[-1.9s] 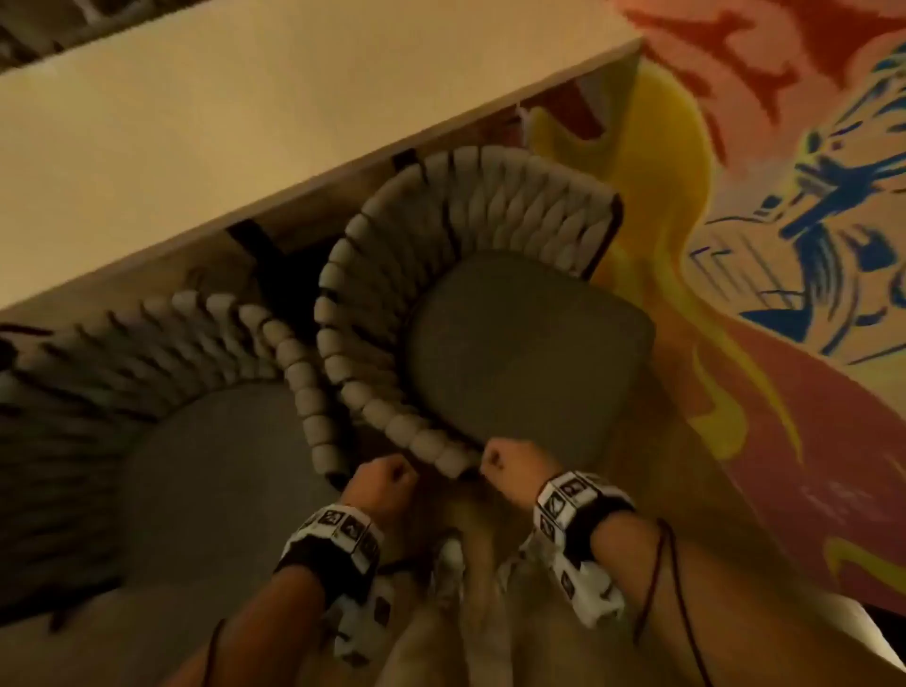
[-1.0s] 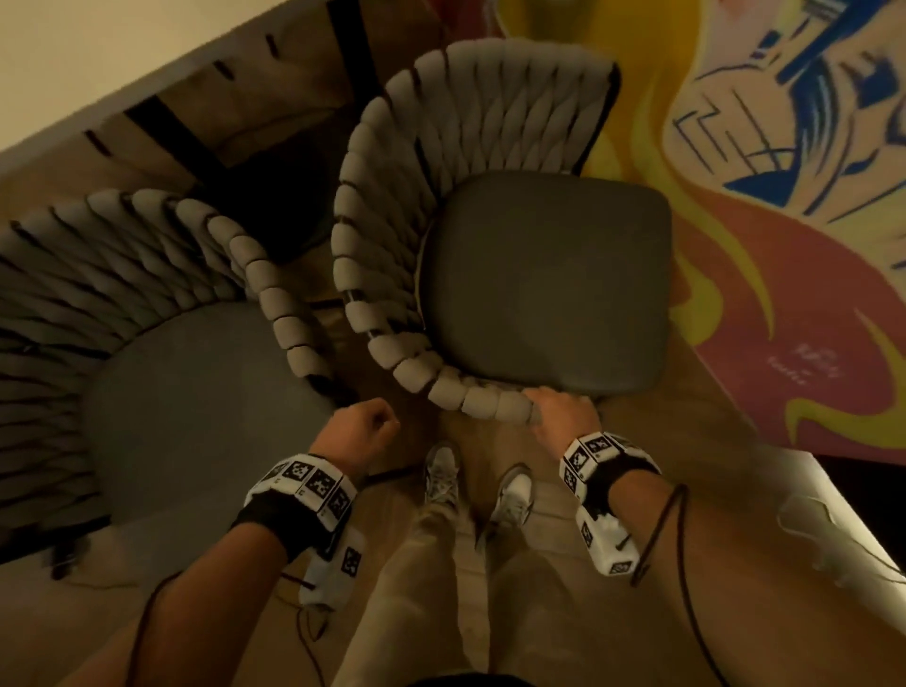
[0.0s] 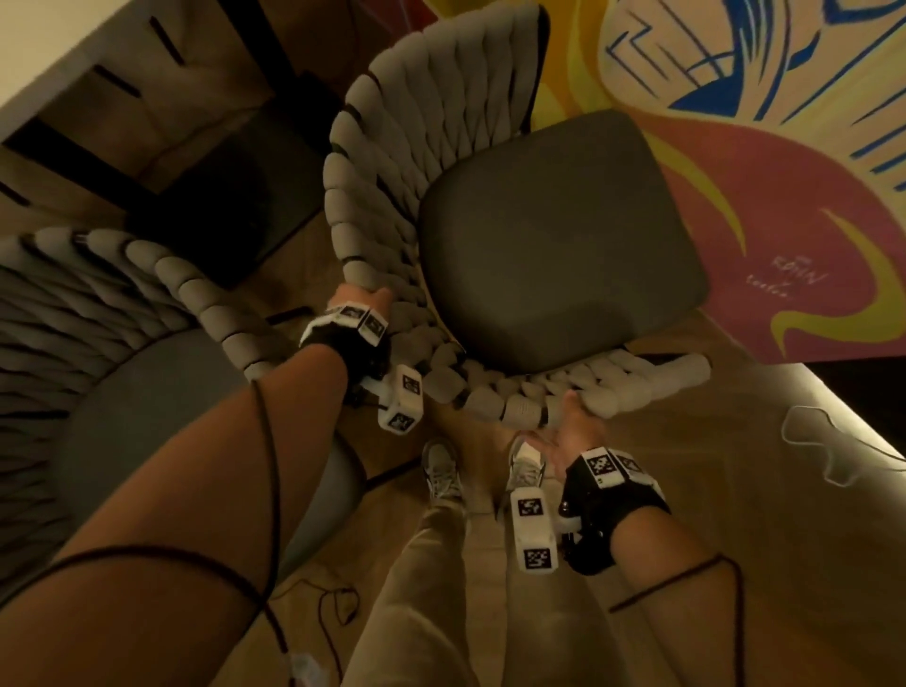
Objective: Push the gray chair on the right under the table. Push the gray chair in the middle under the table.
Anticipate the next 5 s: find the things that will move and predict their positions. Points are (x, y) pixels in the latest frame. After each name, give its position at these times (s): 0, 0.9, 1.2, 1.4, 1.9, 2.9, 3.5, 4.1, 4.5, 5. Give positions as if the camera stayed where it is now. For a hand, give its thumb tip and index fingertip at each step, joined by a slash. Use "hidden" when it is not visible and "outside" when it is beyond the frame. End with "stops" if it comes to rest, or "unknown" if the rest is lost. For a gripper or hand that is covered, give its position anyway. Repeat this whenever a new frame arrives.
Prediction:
gray-seat woven chair: (524, 241) (497, 276) (499, 279) (500, 277) (474, 273) (457, 250) (472, 219) (457, 208) stops
gray-seat woven chair: (142, 404) (142, 404) (142, 404) (142, 404) (142, 404) (142, 404) (142, 404) (142, 404) (142, 404) (163, 442)
left hand: (392, 310)/(370, 291) (517, 417)/(520, 440) (355, 341)/(327, 367) (341, 321)/(303, 312) (365, 370)/(329, 387) (359, 338)/(313, 359) (394, 299)/(370, 328) (245, 440)/(247, 455) outside outside
right hand: (567, 392)/(562, 408) (703, 300)/(720, 309) (607, 385)/(601, 403) (597, 379)/(607, 405) (650, 320)/(678, 347) (646, 245)/(659, 249) (677, 156)/(696, 159) (527, 358)/(526, 365) (300, 523)/(300, 529) (244, 406)/(282, 403)

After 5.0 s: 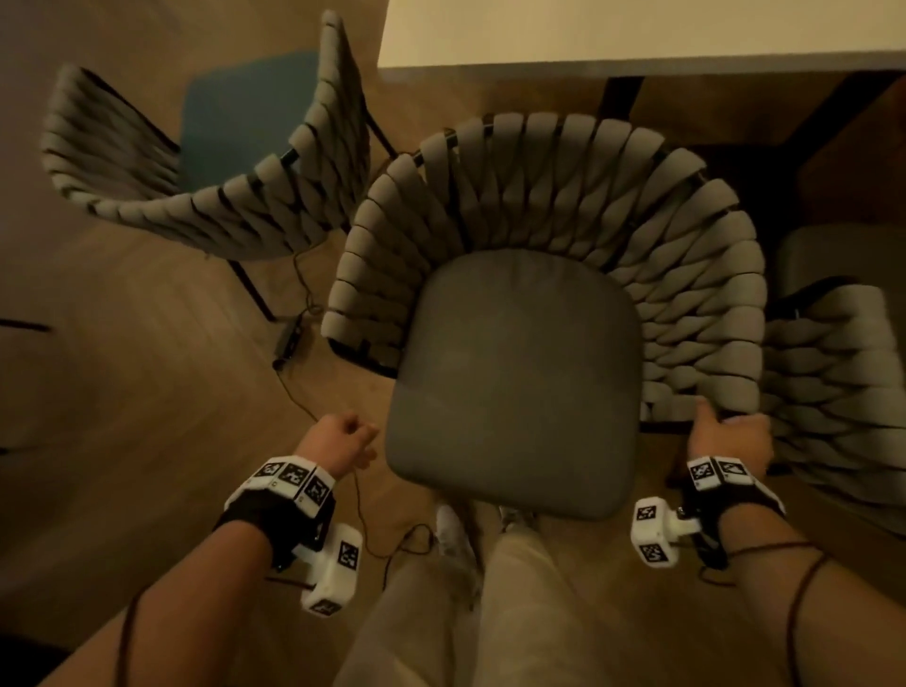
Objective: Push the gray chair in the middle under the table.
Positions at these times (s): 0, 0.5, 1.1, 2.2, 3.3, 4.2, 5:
gray-seat woven chair: (531, 333) (516, 347) (463, 390) (497, 368) (510, 361) (529, 357) (555, 335)
left hand: (374, 425)/(371, 439) (386, 455)/(385, 467) (665, 555)/(629, 516) (490, 601)/(539, 544) (492, 552)/(447, 556) (408, 470)/(364, 484) (409, 379)/(371, 373)
right hand: (705, 398)/(730, 424) (678, 468)/(703, 463) (708, 467)/(729, 440) (653, 504)/(685, 486) (718, 417)/(753, 412) (725, 462)/(763, 484) (699, 487)/(729, 508)

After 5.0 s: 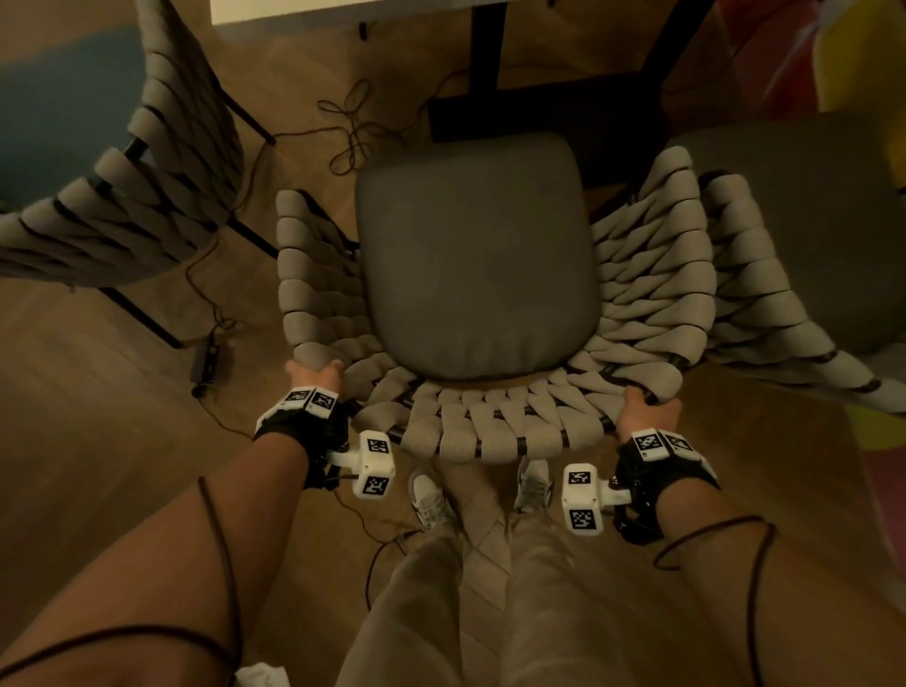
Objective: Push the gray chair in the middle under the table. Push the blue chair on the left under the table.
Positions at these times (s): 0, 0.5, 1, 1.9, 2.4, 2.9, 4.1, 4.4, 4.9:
gray-seat woven chair: (481, 290) (497, 292) (519, 250) stops
blue-seat woven chair: (92, 156) (92, 156) (92, 156) (75, 161) (61, 159) (17, 138) (42, 63) (54, 40) outside
left hand: (341, 361)/(299, 367) (316, 356)/(309, 360) (19, 392)/(22, 394) outside outside outside outside outside outside
right hand: (634, 388)/(662, 400) (595, 354)/(630, 332) (246, 306)/(235, 314) (99, 158)/(159, 164) (92, 164)/(143, 164) (30, 171)/(80, 171) outside outside outside

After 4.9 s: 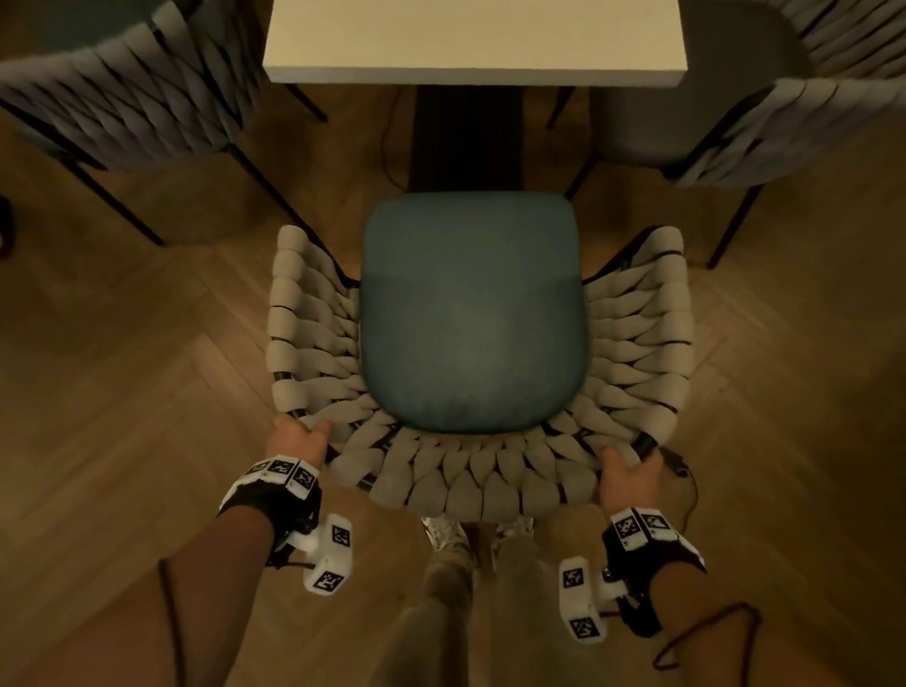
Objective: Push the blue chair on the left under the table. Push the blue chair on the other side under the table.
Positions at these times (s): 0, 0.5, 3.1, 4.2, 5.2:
blue-seat woven chair: (476, 347) (467, 349) (385, 247) stops
blue-seat woven chair: (120, 78) (120, 78) (120, 78) (125, 44) (153, 64)
left hand: (325, 424)/(294, 428) (310, 416)/(276, 419) outside (17, 101)/(4, 111) outside
right hand: (607, 449)/(642, 442) (583, 445)/(621, 445) (88, 248)/(73, 252) (135, 48)/(172, 67) (56, 82)/(97, 125)

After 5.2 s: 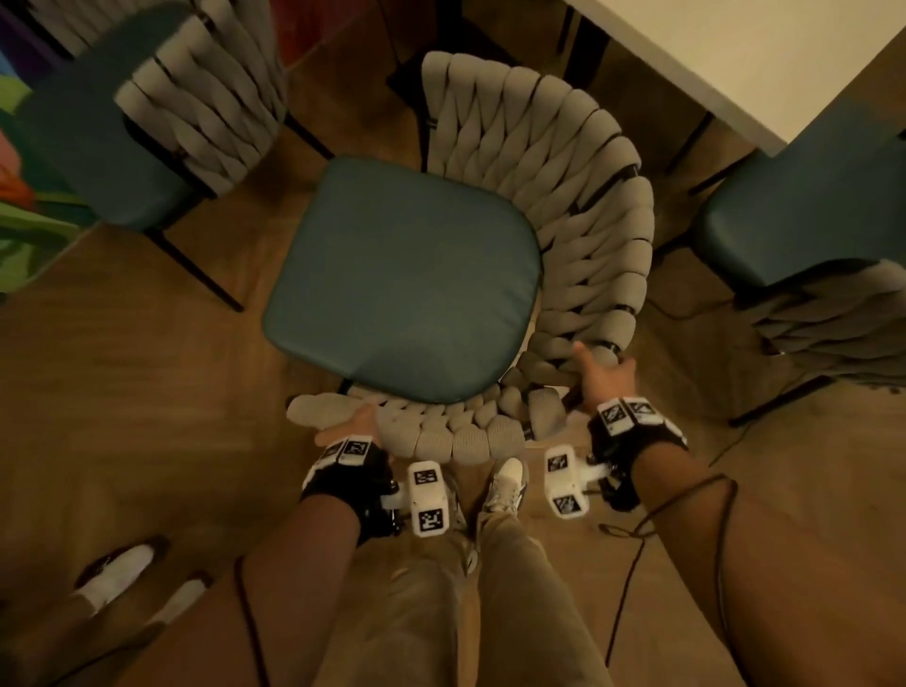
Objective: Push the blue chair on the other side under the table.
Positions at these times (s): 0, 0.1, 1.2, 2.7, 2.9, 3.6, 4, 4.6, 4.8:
blue-seat woven chair: (446, 276) (449, 274) (443, 292) (416, 258) (421, 252) (415, 249) (410, 255) stops
right hand: (571, 341)/(599, 351) (582, 328)/(608, 330) (528, 418)/(551, 415) (563, 319)/(598, 340) (568, 317)/(599, 326) (457, 361)/(487, 382) (516, 343)/(546, 372) (465, 371)/(490, 406) (456, 380)/(478, 415)

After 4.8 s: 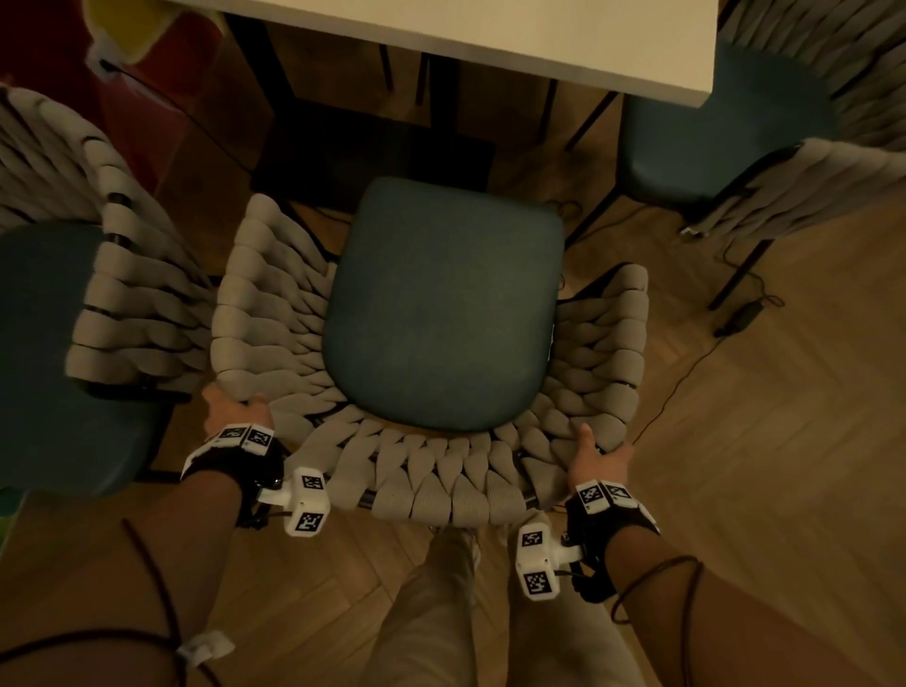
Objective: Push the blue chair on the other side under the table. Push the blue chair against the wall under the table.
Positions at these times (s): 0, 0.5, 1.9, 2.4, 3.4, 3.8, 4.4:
blue-seat woven chair: (436, 340) (346, 296) stops
blue-seat woven chair: (68, 312) (68, 312) (132, 364) (99, 394) (147, 376) (170, 367) (156, 374)
left hand: (260, 400)/(223, 391) (225, 402)/(225, 401) (139, 421)/(130, 388) (31, 567)/(26, 538) (5, 566)/(9, 596) outside outside/(33, 540)
right hand: (589, 425)/(616, 441) (491, 348)/(492, 346) (130, 308)/(117, 313) (129, 381)/(127, 382) (112, 382)/(155, 362) (91, 455)/(146, 437) (123, 284)/(176, 264)

